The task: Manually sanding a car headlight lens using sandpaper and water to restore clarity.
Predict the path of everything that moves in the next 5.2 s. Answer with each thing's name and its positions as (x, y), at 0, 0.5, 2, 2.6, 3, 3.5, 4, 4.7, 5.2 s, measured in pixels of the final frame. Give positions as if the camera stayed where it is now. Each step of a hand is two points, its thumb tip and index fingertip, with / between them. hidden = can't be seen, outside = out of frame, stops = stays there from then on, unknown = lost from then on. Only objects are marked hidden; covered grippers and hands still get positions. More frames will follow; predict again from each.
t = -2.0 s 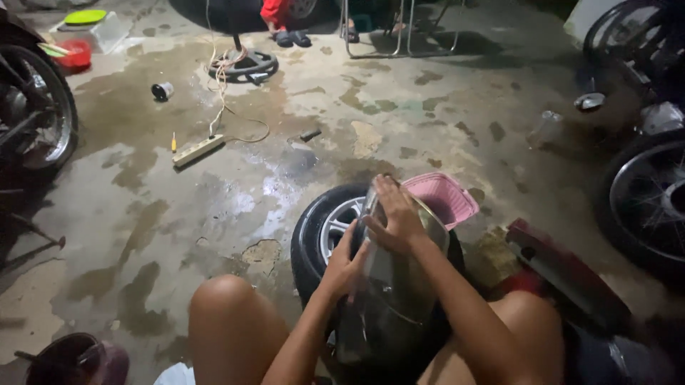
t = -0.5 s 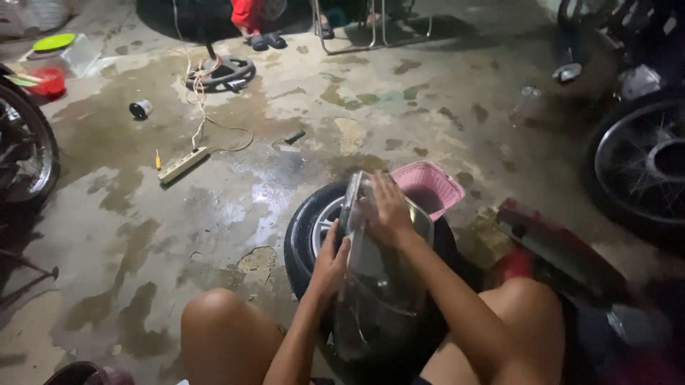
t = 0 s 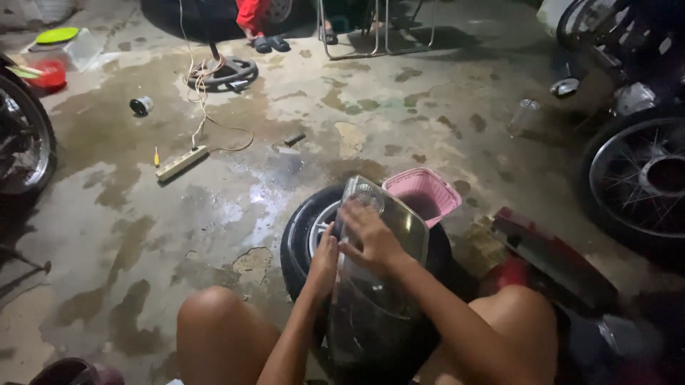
left hand: (332, 233)/(333, 220) (333, 235)/(333, 222) (313, 235)/(335, 223) (315, 233)/(334, 222) (298, 232)/(331, 220) (307, 229)/(336, 217) (319, 235)/(335, 224) (322, 225)/(337, 219) (332, 223)/(349, 215)
right hand: (335, 251)/(337, 210) (347, 246)/(344, 209) (335, 287)/(325, 246) (342, 257)/(343, 226) (313, 291)/(314, 243) (338, 292)/(340, 236) (346, 284)/(353, 233) (326, 317)/(332, 263) (382, 230)/(401, 210)

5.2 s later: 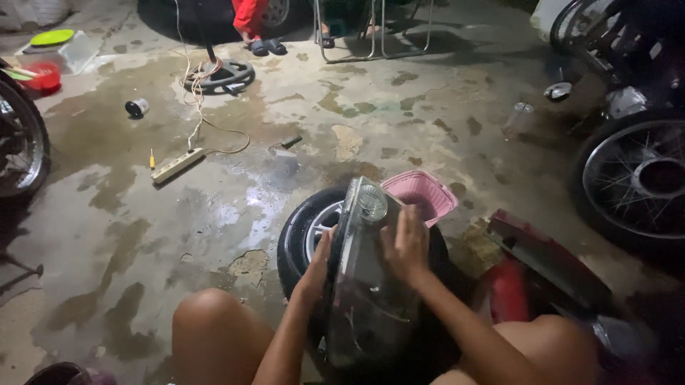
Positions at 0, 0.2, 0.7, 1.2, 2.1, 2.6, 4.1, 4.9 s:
clear car headlight: (376, 269) (375, 268) (376, 267) (378, 267) (375, 268) (370, 262) (359, 258) (362, 260)
left hand: (333, 220)/(349, 212) (323, 233)/(346, 222) (328, 222)/(347, 213) (328, 219)/(349, 211) (323, 222)/(343, 214) (320, 221)/(339, 212) (305, 220)/(320, 221) (305, 226)/(318, 227)
right hand: (383, 228)/(402, 208) (331, 312)/(329, 260) (381, 222)/(388, 210) (393, 218)/(398, 199) (359, 252)/(378, 210) (393, 225)/(408, 204) (336, 342)/(326, 299) (367, 248)/(371, 221)

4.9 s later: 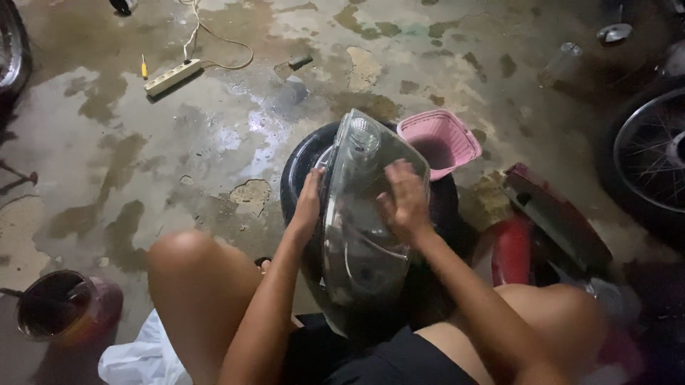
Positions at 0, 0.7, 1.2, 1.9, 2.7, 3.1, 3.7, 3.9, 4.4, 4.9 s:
clear car headlight: (370, 206) (366, 193) (353, 208) (359, 204) (376, 207) (381, 208) (381, 208) (380, 207) (376, 210) (374, 209)
left hand: (314, 165)/(326, 167) (309, 170)/(330, 170) (303, 171)/(317, 175) (309, 176)/(331, 183) (327, 179)/(351, 178) (335, 179)/(358, 175) (329, 180)/(352, 178) (327, 178)/(352, 177) (323, 180)/(345, 179) (327, 174)/(342, 171)
right hand: (377, 195)/(385, 166) (355, 201)/(371, 161) (353, 207)/(356, 173) (334, 258)/(318, 224) (341, 258)/(330, 219) (340, 253)/(336, 209) (359, 215)/(354, 183) (344, 261)/(333, 223) (347, 243)/(336, 217) (350, 216)/(347, 184)

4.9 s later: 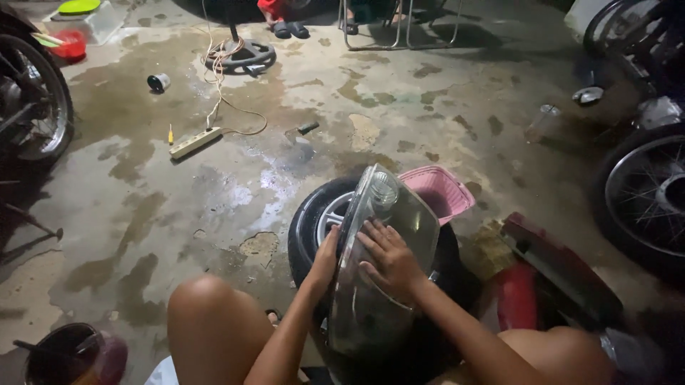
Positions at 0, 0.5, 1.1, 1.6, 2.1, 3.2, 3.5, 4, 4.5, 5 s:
clear car headlight: (381, 257) (380, 250) (383, 245) (389, 241) (390, 242) (392, 254) (390, 252) (399, 255) (399, 256) (399, 262)
small piece of sandpaper: hidden hidden hidden (360, 249) (381, 221) hidden hidden (421, 172) (405, 174) (421, 182)
left hand: (337, 224)/(350, 222) (333, 222)/(346, 219) (338, 223)/(351, 218) (337, 225)/(349, 221) (340, 225)/(354, 217) (350, 226)/(361, 234) (358, 228)/(361, 234) (374, 234)/(370, 233) (375, 231)/(371, 231) (382, 239)/(373, 228)
right hand: (359, 264)/(355, 234) (350, 284)/(347, 243) (356, 261)/(350, 232) (355, 294)/(347, 261) (366, 258)/(362, 224) (369, 236)/(373, 201) (357, 276)/(353, 229) (399, 187)/(410, 162) (380, 208)/(389, 171) (400, 194)/(412, 174)

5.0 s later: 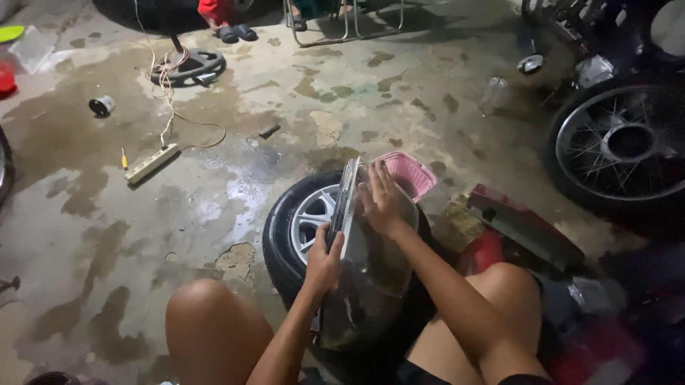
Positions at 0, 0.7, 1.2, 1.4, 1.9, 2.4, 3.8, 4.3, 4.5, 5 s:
clear car headlight: (366, 252) (358, 251) (352, 250) (353, 254) (353, 245) (355, 245) (363, 251) (369, 248) stops
small piece of sandpaper: (377, 171) (385, 210) (388, 210) (389, 210) hidden hidden hidden hidden hidden hidden
left hand: (344, 233)/(336, 224) (325, 226)/(312, 221) (320, 224)/(306, 221) (323, 226)/(307, 222) (330, 243)/(306, 218) (328, 240)/(305, 218) (335, 257)/(326, 222) (347, 258)/(331, 220) stops
right hand: (358, 187)/(367, 165) (364, 222)/(375, 198) (341, 254)/(350, 219) (368, 217)/(380, 200) (348, 232)/(361, 206) (355, 220)/(359, 195) (369, 202)/(380, 179) (370, 203)/(373, 186) (361, 206)/(371, 173) (335, 223)/(339, 177)

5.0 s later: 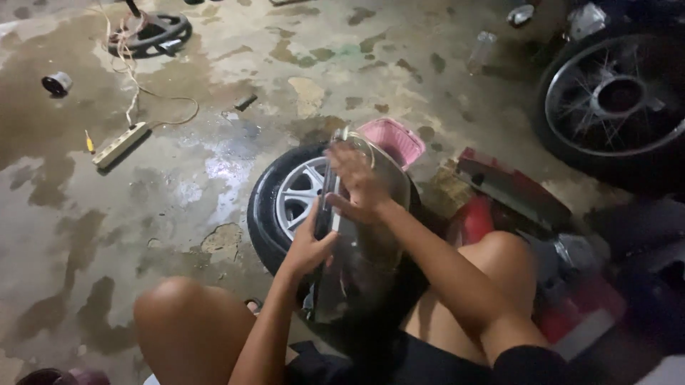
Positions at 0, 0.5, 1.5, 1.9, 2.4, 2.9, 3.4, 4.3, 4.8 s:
clear car headlight: (362, 225) (360, 225) (353, 223) (351, 224) (352, 227) (354, 227) (354, 230) (352, 227) (348, 228)
small piece of sandpaper: hidden (368, 137) hidden hidden (347, 181) hidden hidden hidden hidden
left hand: (333, 236)/(317, 197) (340, 234)/(320, 195) (304, 204)/(312, 192) (279, 202)/(301, 192) (282, 201)/(308, 190) (282, 198)/(310, 186) (291, 200)/(311, 187) (295, 198)/(307, 184) (319, 206)/(297, 196)
right hand: (321, 202)/(324, 152) (346, 157)/(358, 131) (320, 227)/(325, 185) (313, 273)/(304, 216) (328, 214)/(336, 175) (314, 262)/(313, 209) (326, 211)/(326, 177) (317, 239)/(321, 196) (322, 234)/(317, 196)

